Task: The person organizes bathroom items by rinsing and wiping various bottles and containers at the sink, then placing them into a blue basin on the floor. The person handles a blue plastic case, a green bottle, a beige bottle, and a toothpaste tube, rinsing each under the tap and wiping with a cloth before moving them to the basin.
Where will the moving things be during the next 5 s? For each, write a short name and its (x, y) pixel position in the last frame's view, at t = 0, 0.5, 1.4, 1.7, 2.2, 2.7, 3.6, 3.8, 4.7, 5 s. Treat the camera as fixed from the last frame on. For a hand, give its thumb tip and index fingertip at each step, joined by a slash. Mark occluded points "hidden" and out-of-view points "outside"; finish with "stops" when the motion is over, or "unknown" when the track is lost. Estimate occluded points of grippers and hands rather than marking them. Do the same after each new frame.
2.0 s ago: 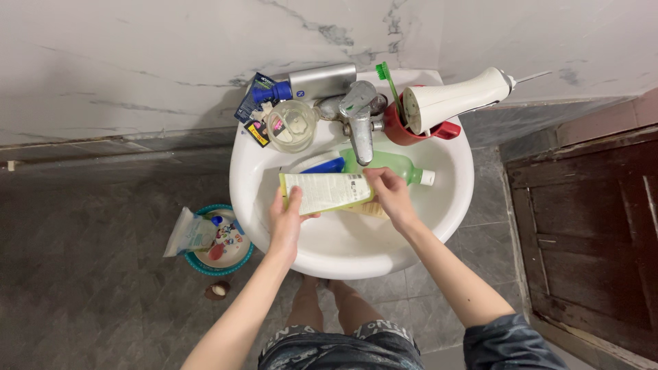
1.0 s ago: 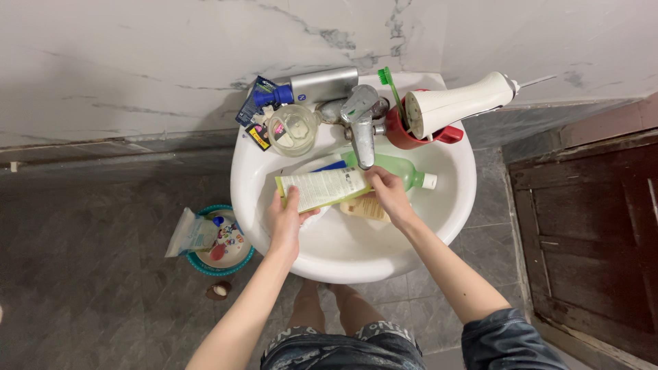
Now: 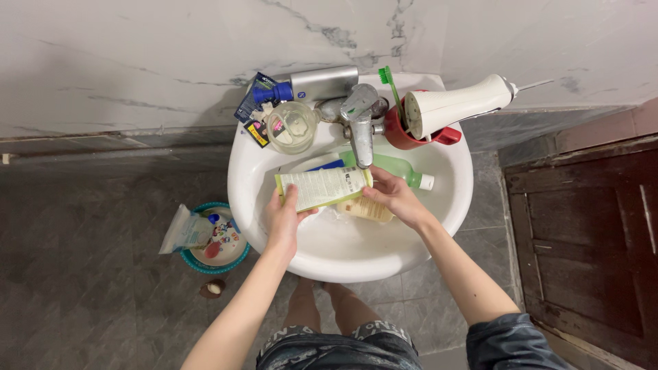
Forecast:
lime green squeeze tube: (323, 188) (330, 188) (329, 187) (327, 186) (322, 184) (325, 185) (321, 186) (320, 186) (333, 191) (341, 192)
left hand: (292, 185)/(300, 184) (303, 183)/(309, 179) (299, 180)/(305, 176) (297, 180)/(303, 177) (293, 180)/(300, 176) (295, 182)/(302, 176) (292, 182)/(300, 178) (293, 184)/(300, 179) (306, 183)/(312, 179) (309, 181)/(315, 183)
right hand: (363, 189)/(362, 166) (367, 170)/(370, 170) (374, 179)/(362, 172) (379, 182)/(361, 172) (372, 170)/(361, 162) (372, 159)/(359, 165) (367, 169)/(355, 165) (366, 168)/(355, 168) (362, 177)/(353, 178) (376, 190)/(363, 183)

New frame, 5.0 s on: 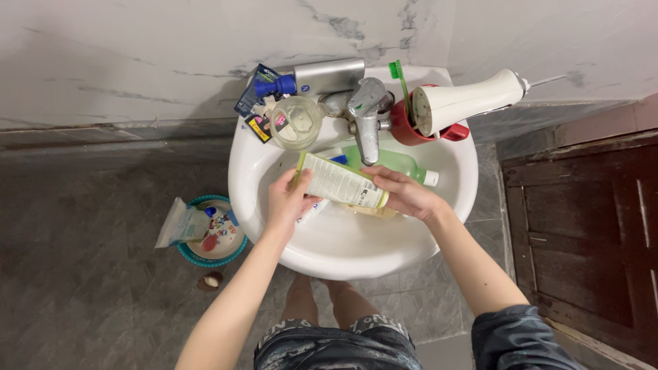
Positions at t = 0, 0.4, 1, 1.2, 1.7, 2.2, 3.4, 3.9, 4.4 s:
lime green squeeze tube: (341, 182) (350, 183) (350, 184) (350, 184) (351, 187) (350, 188) (344, 186) (326, 186) (339, 182)
left hand: (309, 172)/(314, 174) (314, 172)/(319, 170) (315, 171)/(321, 169) (315, 172)/(321, 169) (315, 174)/(321, 171) (314, 175)/(321, 172) (309, 178)/(315, 177) (294, 189)/(299, 187) (305, 182)/(308, 179)
right hand: (377, 179)/(363, 172) (399, 179)/(373, 174) (392, 186)/(377, 175) (397, 188)/(376, 177) (394, 182)/(375, 177) (393, 195)/(375, 179) (393, 183)/(368, 176) (357, 159)/(348, 159) (378, 160)/(360, 165)

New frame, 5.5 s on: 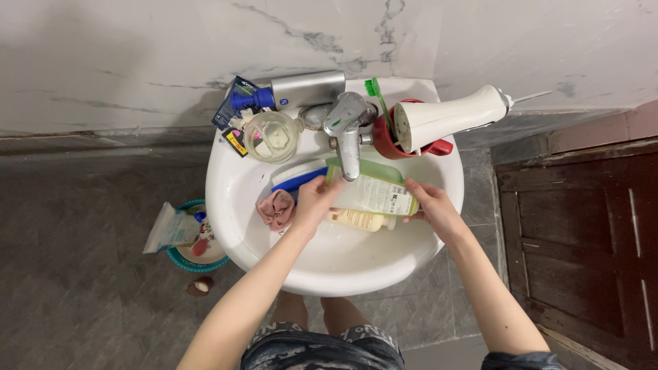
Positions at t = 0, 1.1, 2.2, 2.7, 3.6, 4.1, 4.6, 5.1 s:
lime green squeeze tube: (372, 196) (365, 192) (355, 184) (372, 196) (398, 196) (397, 194) (392, 189) (363, 214)
chrome faucet lever: (344, 113) (344, 113) (344, 113) (344, 113) (344, 113) (344, 113) (369, 107) (361, 105)
left hand: (343, 181)/(341, 184) (321, 177)/(325, 172) (319, 178)/(326, 171) (338, 166)/(333, 192) (354, 193)/(356, 182) (367, 193)/(371, 167) (337, 185)/(352, 144) (361, 226)/(364, 222)
right hand: (409, 179)/(398, 190) (398, 197)/(398, 182) (378, 212)/(386, 173) (395, 228)/(399, 183) (427, 225)/(428, 180) (415, 226)/(423, 178) (415, 224)/(422, 176) (390, 237)/(381, 218)

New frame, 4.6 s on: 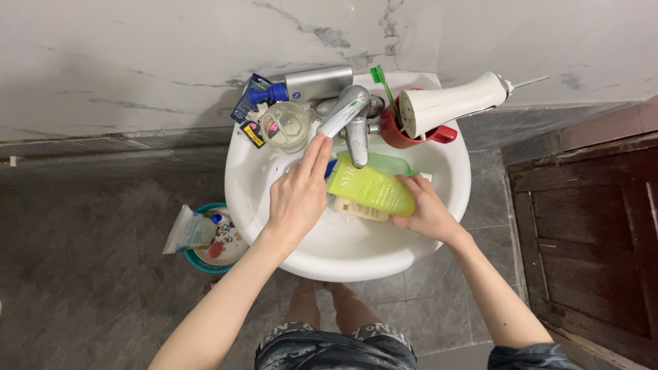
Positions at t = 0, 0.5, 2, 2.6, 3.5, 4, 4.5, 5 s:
lime green squeeze tube: (370, 187) (343, 211) (334, 206) (324, 207) (325, 220) (326, 213) (261, 257) (1, 327)
clear green bottle with white cap: (387, 165) (387, 165) (379, 200) (359, 213) (392, 210) (389, 206) (320, 237) (87, 289)
left hand: (313, 178)/(324, 140) (339, 219)/(345, 218) (340, 210)/(344, 198) (324, 213)/(337, 201) (347, 236)/(316, 198) (347, 232)/(312, 197) (285, 262)/(250, 223) (49, 320)/outside
right hand: (392, 220)/(398, 175) (367, 230)/(362, 216) (380, 179)/(378, 177) (381, 235)/(371, 184) (379, 227)/(408, 184) (374, 230)/(406, 188) (309, 256)/(334, 211) (93, 313)/(90, 254)

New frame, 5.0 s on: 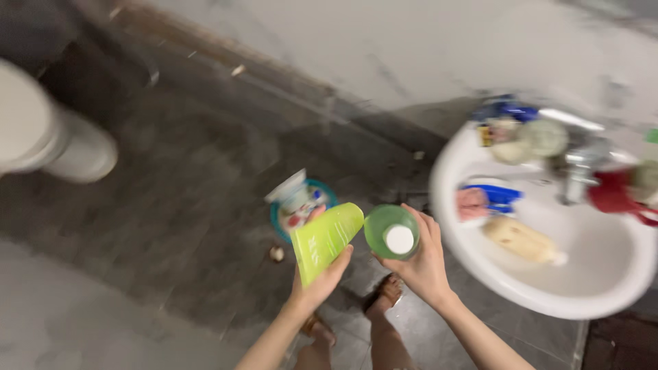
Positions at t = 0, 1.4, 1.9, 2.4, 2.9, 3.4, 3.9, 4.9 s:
lime green squeeze tube: (325, 238) (308, 224) (314, 218) stops
clear green bottle with white cap: (392, 232) (342, 219) (341, 215) (339, 212) (317, 205) (327, 209) (425, 250) (552, 266)
chrome faucet lever: (586, 154) (586, 154) (586, 154) (586, 154) (586, 154) (586, 154) (586, 154) (546, 195)
left hand: (347, 247)/(320, 210) (300, 222)/(295, 219) (310, 220)/(301, 213) (306, 225)/(294, 213) (321, 220)/(309, 191) (326, 226)/(326, 194) (424, 267)/(423, 232) (551, 232)/(539, 220)
right hand: (377, 254)/(406, 206) (335, 229)/(343, 216) (334, 225)/(339, 214) (331, 222)/(340, 208) (322, 227)/(326, 196) (328, 236)/(344, 196) (421, 278)/(438, 230) (539, 275)/(564, 261)

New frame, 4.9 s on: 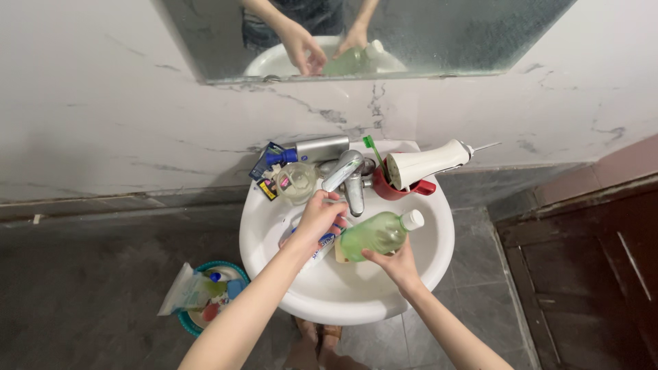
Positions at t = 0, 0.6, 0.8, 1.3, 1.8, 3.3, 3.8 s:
clear green bottle with white cap: (376, 235) (378, 212) (372, 215) (356, 206) (343, 206) (347, 209) (370, 202)
chrome faucet lever: (342, 171) (354, 146) stops
left hand: (346, 207)/(340, 198) (345, 213)/(344, 202) (345, 205)/(332, 198) (335, 208)/(326, 196) (322, 212)/(313, 196) (328, 218)/(318, 197) (348, 209)/(340, 189)
right hand: (365, 252)/(387, 225) (366, 222)/(372, 211) (363, 225)/(366, 211) (385, 193)/(374, 199) (373, 197)/(373, 197) (371, 193)/(373, 198) (399, 193)/(398, 198)

